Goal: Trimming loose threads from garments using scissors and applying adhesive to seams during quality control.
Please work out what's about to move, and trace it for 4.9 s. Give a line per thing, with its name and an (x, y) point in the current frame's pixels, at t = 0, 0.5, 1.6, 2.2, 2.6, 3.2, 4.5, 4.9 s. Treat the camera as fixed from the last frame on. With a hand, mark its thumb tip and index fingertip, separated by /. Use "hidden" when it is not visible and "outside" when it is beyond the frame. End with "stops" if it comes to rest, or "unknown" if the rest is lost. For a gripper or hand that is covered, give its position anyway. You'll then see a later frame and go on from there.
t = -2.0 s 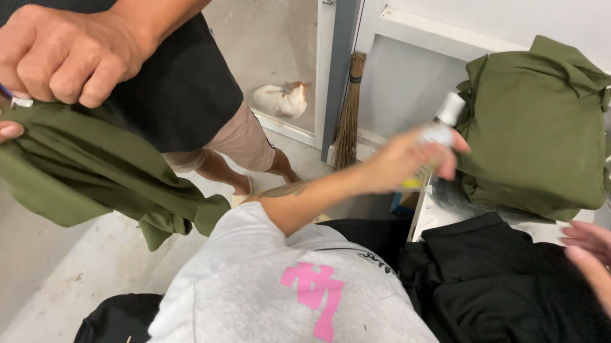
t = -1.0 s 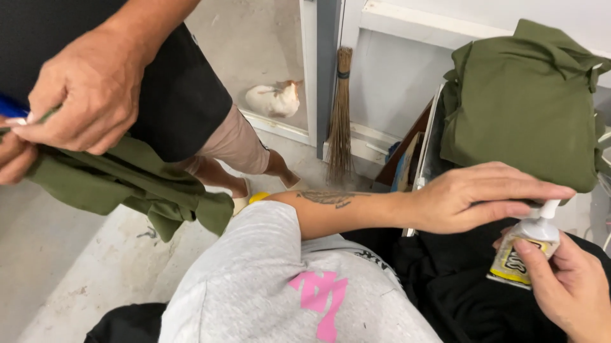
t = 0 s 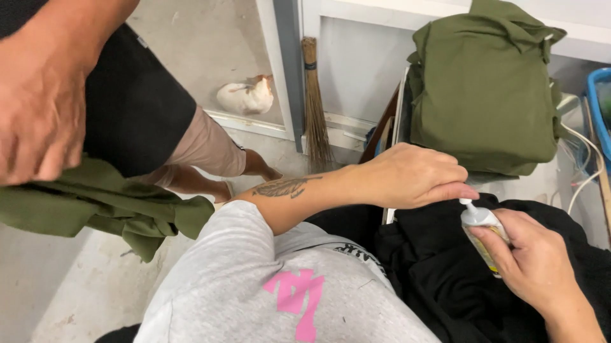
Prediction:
white and yellow glue tube: (486, 236) (491, 230) (493, 241) (495, 242) (498, 261) (495, 253) (537, 259) (530, 266)
left hand: (471, 196)/(447, 188) (477, 206)/(453, 194) (480, 212)/(455, 197) (480, 214)/(455, 201) (473, 243)/(461, 220) (479, 240)/(457, 216) (500, 213)/(483, 211) (484, 230)/(474, 221)
right hand: (476, 233)/(488, 237) (480, 240)/(482, 228) (487, 253)/(489, 240) (489, 256)/(492, 241) (494, 273)/(491, 261) (484, 268)/(478, 257) (512, 242)/(507, 239) (507, 246)/(507, 255)

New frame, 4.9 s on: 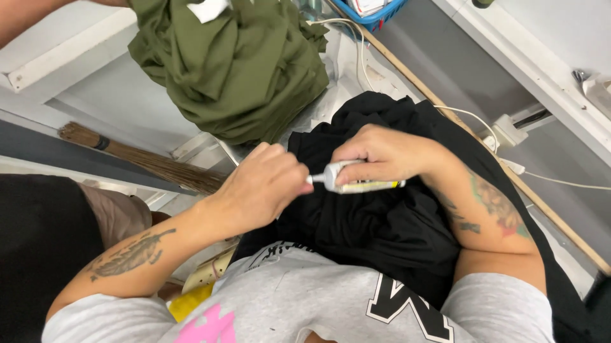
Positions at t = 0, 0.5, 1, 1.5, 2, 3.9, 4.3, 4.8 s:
white and yellow glue tube: (358, 177) (352, 181) (365, 186) (357, 177) (336, 188) (331, 150) (517, 27) (554, 52)
left hand: (310, 184)/(303, 179) (305, 184)/(309, 184) (293, 174)/(304, 165) (304, 171)/(312, 157) (304, 177)/(304, 181) unknown
right hand: (333, 180)/(343, 180) (334, 187)/(346, 183) (326, 180)/(335, 196) (329, 175)/(340, 183) (324, 186)/(338, 182) (332, 155)/(339, 158) (514, 47)/(518, 44) (537, 70)/(558, 59)

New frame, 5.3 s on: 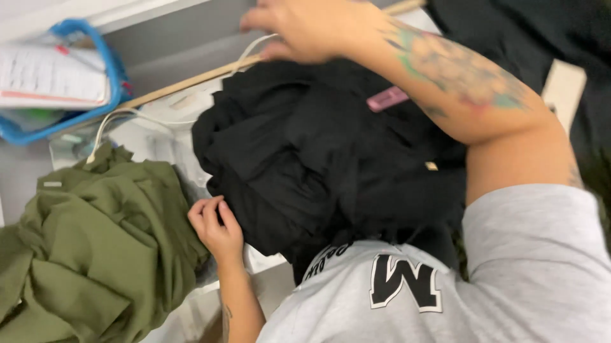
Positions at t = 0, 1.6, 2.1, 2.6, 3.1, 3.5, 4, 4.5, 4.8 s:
pink-handled thread snips: (387, 99) (326, 93) (354, 74) (344, 77) (310, 101) (301, 126) (327, 148) (359, 142) (348, 149)
black T-shirt: (320, 157) (320, 157) (320, 157) (320, 157) (320, 157) (320, 157) (320, 157) (320, 157) (344, 153)
left hand: (218, 204)/(220, 199) (331, 83)/(327, 84) (356, 76)/(356, 87) (346, 77)/(351, 71) (325, 87)/(338, 93) (312, 120)/(333, 125) (347, 145)/(353, 143) (373, 142)/(379, 142) (363, 144)/(368, 143)

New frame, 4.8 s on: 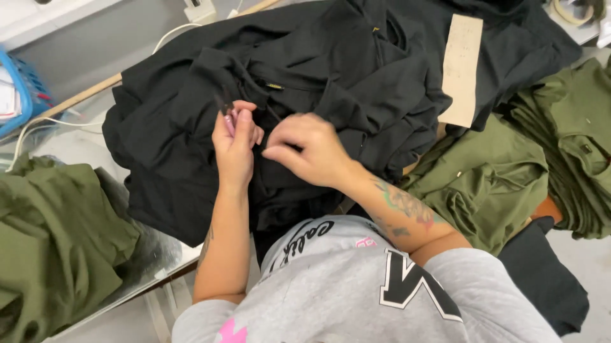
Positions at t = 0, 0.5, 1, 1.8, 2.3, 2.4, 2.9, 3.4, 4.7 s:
pink-handled thread snips: (229, 117) (256, 121) (286, 102) (313, 137) (303, 132) (294, 133) (291, 152) (150, 152) (189, 149)
black T-shirt: (263, 133) (277, 136) (270, 134) (268, 128) (262, 131) (260, 133) (253, 126) (249, 139) (248, 136)
left hand: (244, 112)/(252, 111) (269, 118)/(276, 117) (309, 94)/(303, 81) (316, 129)/(319, 125) (320, 121)/(317, 117) (313, 119)/(314, 116) (312, 153)/(316, 161) (160, 135)/(172, 130) (221, 140)/(210, 144)
right hand: (263, 149)/(272, 150) (368, 41)/(385, 11) (329, 107)/(328, 94) (348, 92)/(342, 100) (339, 102)/(334, 103) (336, 107)/(331, 104) (335, 105)/(333, 96) (329, 91)/(335, 66) (244, 163)/(241, 171)

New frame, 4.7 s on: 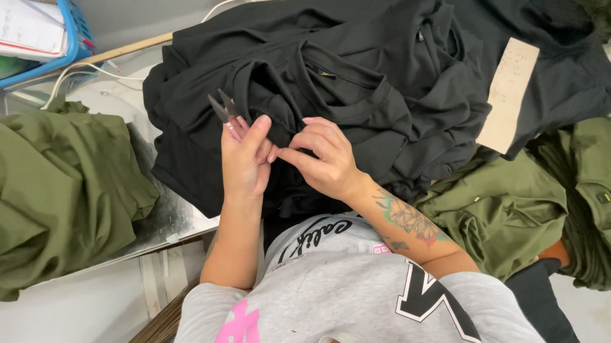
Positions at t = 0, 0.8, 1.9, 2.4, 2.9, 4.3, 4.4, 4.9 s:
pink-handled thread snips: (232, 121) (86, 154) (325, 80) (328, 100) (329, 127) (331, 120) (333, 121) (327, 112)
black T-shirt: (291, 119) (288, 124) (305, 126) (309, 130) (285, 125) (290, 114) (287, 116) (285, 112)
left hand: (264, 118)/(253, 120) (116, 119)/(86, 127) (346, 82)/(353, 84) (356, 111)/(362, 98) (349, 116)/(352, 112) (341, 109)/(347, 104) (342, 108)/(348, 106) (344, 100)/(347, 99)
right hand: (287, 145)/(281, 152) (369, 105)/(390, 75) (387, 102)/(376, 108) (373, 109)/(368, 118) (362, 113)/(361, 103) (349, 105)/(349, 118) (343, 109)/(346, 120) (373, 93)/(371, 112)

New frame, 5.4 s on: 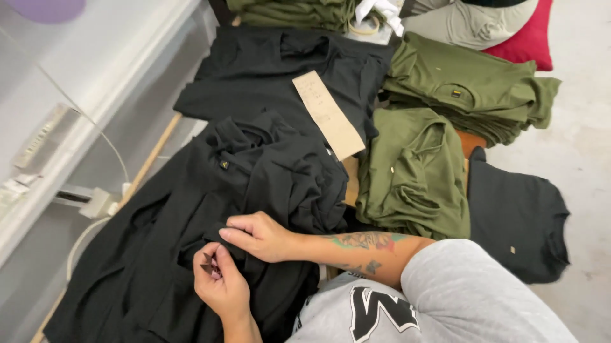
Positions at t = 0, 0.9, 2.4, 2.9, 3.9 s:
pink-handled thread snips: (211, 268) (204, 275) (216, 282) (224, 279) (235, 275)
black T-shirt: (172, 281) (182, 318) (188, 319) (185, 320) (192, 320)
left hand: (218, 248)/(222, 250) (214, 256)/(212, 264) (217, 268)/(218, 267) (218, 272)/(223, 269) (229, 269)/(234, 267)
right hand: (223, 232)/(250, 239) (213, 232)/(231, 237) (227, 242)/(235, 258) (224, 247)/(237, 259) (229, 244)/(241, 259)

